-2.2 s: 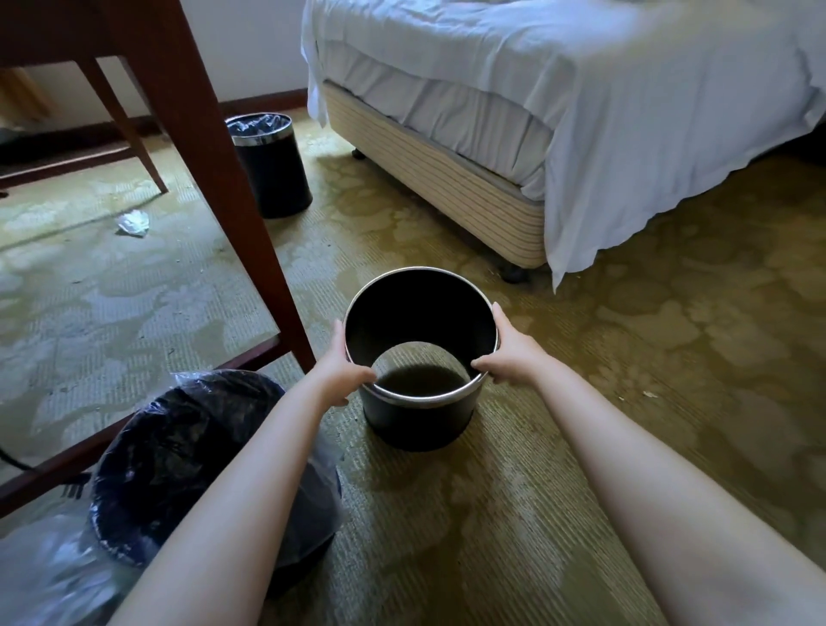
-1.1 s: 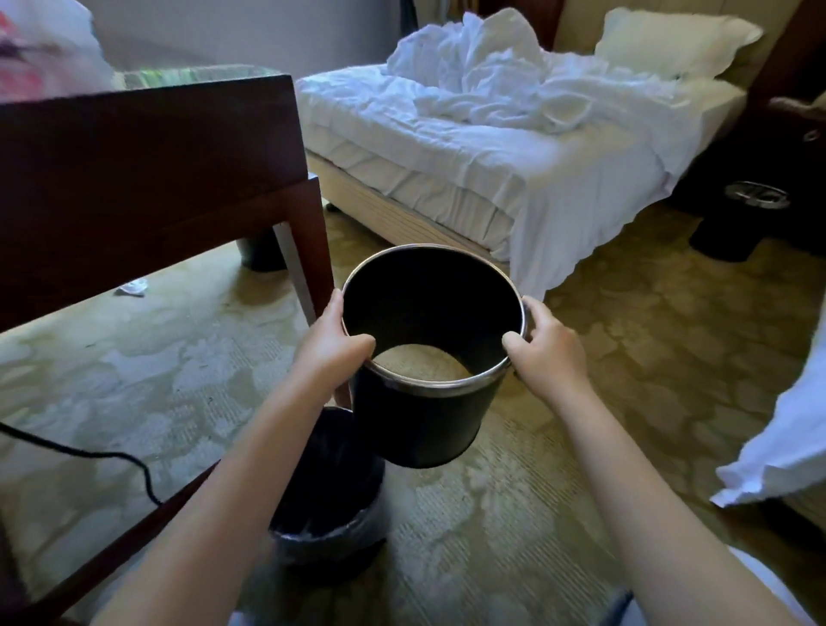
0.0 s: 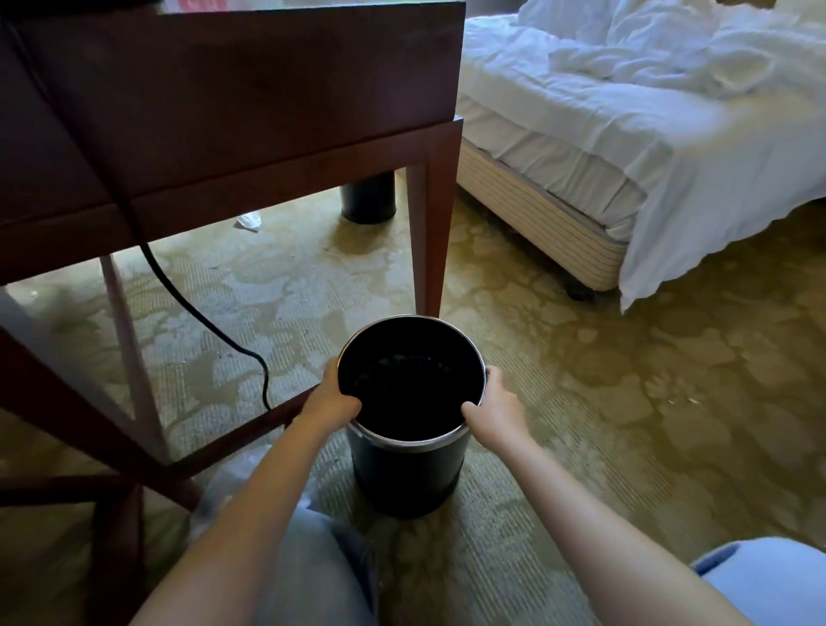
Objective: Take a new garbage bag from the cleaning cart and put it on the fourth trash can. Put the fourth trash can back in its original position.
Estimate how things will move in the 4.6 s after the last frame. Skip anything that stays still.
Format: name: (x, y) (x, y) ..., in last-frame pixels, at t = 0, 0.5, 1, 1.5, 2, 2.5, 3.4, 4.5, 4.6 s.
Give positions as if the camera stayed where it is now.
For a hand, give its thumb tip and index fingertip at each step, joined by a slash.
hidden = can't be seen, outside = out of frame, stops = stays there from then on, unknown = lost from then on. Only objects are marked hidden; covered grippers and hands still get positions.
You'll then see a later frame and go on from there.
black trash can sleeve with silver rim: (409, 410) (409, 424) (415, 439) stops
translucent garbage bag with white waste: (239, 488) (239, 488) (239, 488) (257, 529) (254, 531) (256, 515) (801, 12) hidden hidden
left hand: (352, 408)/(348, 358) (371, 438)/(338, 385) (296, 422)/(284, 413) (227, 549)/(210, 545) (223, 558)/(220, 567) (225, 508)/(192, 482) outside unknown
right hand: (471, 406)/(481, 376) (458, 434)/(473, 400) (365, 407)/(363, 400) (281, 512)/(281, 502) (251, 535)/(239, 492) (249, 483)/(259, 474) outside unknown

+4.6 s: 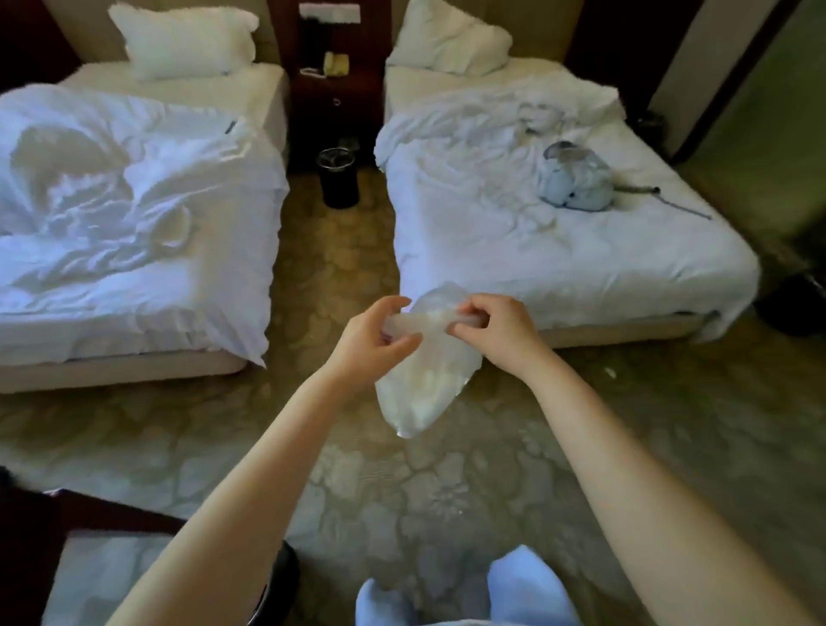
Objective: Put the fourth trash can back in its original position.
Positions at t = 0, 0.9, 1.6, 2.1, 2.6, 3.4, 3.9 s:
translucent garbage bag with white waste: (427, 361) outside outside outside outside outside outside
left hand: (418, 332)/(411, 302) outside outside outside outside outside outside
right hand: (446, 329)/(454, 323) outside outside outside outside outside outside

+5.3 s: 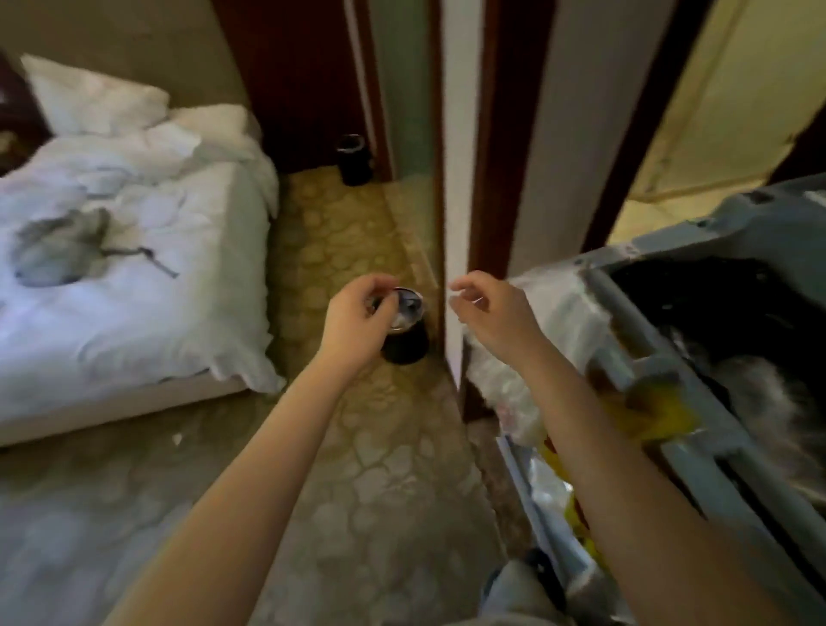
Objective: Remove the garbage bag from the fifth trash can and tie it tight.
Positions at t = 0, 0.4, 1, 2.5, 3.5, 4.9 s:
left hand: (391, 292)/(397, 281) (35, 479)/(38, 467) outside outside outside outside
right hand: (450, 296)/(448, 292) (137, 435)/(140, 425) outside outside outside outside

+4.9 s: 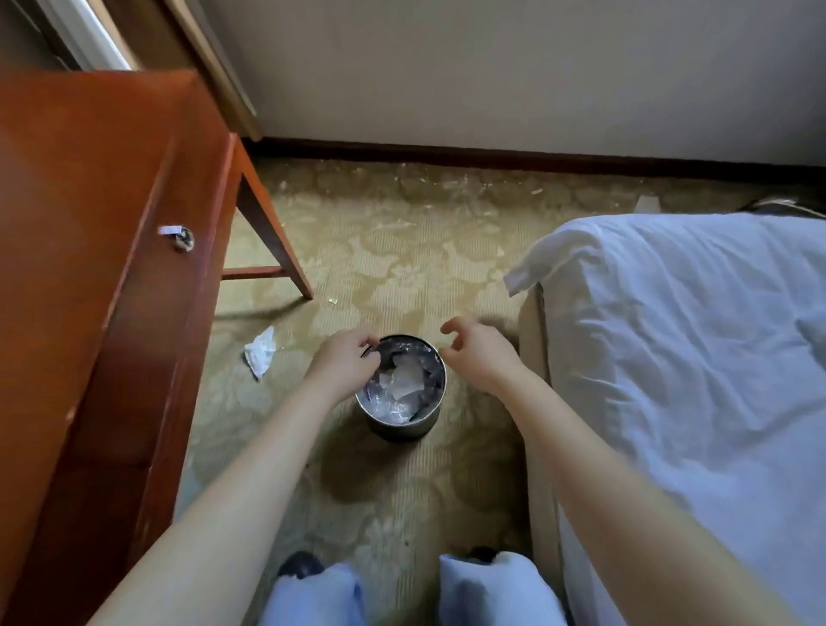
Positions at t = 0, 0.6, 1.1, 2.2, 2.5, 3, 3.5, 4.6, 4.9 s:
black trash can sleeve with silver rim: (401, 390) (401, 390) (400, 388) (394, 366) (382, 337) (343, 291) (327, 322) (315, 320) (315, 320)
left hand: (376, 349)/(377, 339) (379, 365)/(370, 338) (367, 386)/(356, 354) (334, 348)/(340, 324) (314, 322)/(319, 295) (287, 295)/(287, 272) (280, 325)/(284, 312) (385, 352)/(375, 333) (373, 340)/(372, 346)
right hand: (441, 343)/(442, 325) (435, 362)/(436, 338) (436, 387)/(442, 364) (451, 341)/(452, 321) (446, 317)/(444, 300) (395, 291)/(395, 266) (366, 311)/(365, 292) (413, 349)/(428, 327) (421, 342)/(421, 342)

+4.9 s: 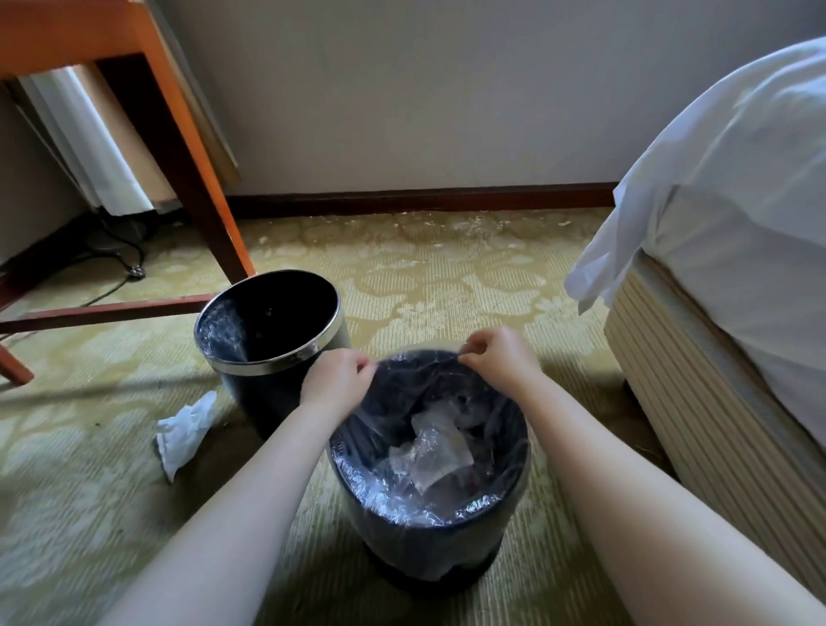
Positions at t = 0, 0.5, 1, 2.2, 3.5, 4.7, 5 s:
clear plastic garbage bag with scraps: (430, 454) (432, 450) (430, 442) (433, 438) (423, 435) (429, 420) (417, 407)
left hand: (370, 358)/(368, 373) (415, 384)/(388, 397) (390, 331)/(385, 346) (341, 402)/(340, 403) (339, 337)/(337, 336) (390, 314)/(342, 348) (346, 312)/(329, 323)
right hand: (462, 353)/(462, 355) (451, 380)/(469, 384) (452, 334)/(448, 320) (486, 371)/(500, 373) (363, 417)/(406, 395) (388, 372)/(412, 340) (464, 356)/(464, 344)

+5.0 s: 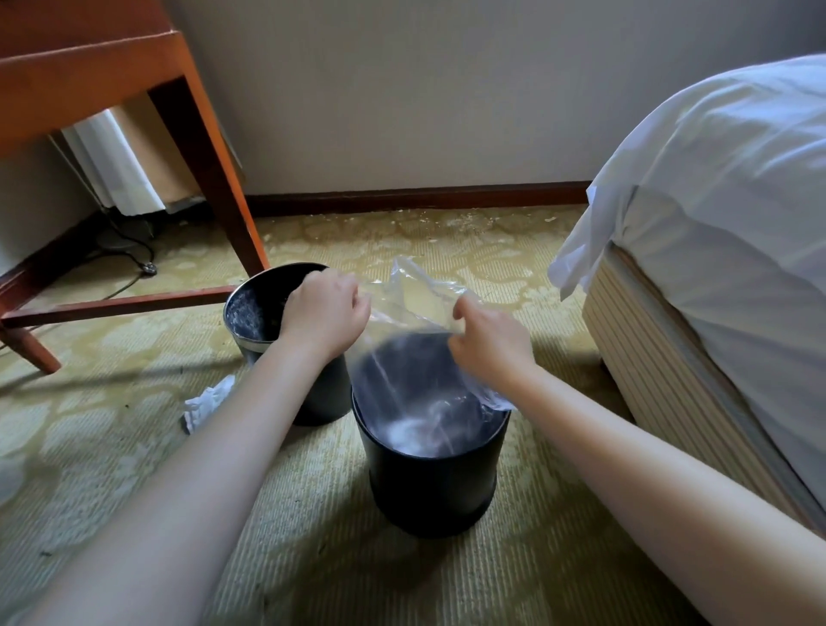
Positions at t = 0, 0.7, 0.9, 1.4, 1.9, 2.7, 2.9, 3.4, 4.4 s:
clear plastic garbage bag with scraps: (423, 368) (435, 368) (430, 370) (434, 370) (437, 381) (429, 376) (432, 380) (437, 380) (433, 390)
left hand: (365, 292)/(351, 301) (392, 288)/(378, 305) (438, 310)/(428, 271) (415, 301)/(394, 331) (426, 323)/(401, 335) (352, 340)/(345, 351) (383, 311)/(376, 320) (420, 332)/(381, 269) (368, 328)/(369, 316)
right hand: (461, 326)/(461, 317) (518, 309)/(515, 321) (493, 293)/(492, 308) (520, 295)/(503, 303) (541, 334)/(523, 322) (465, 307)/(467, 308) (420, 332)/(433, 279) (406, 308)/(413, 297) (461, 340)/(468, 328)

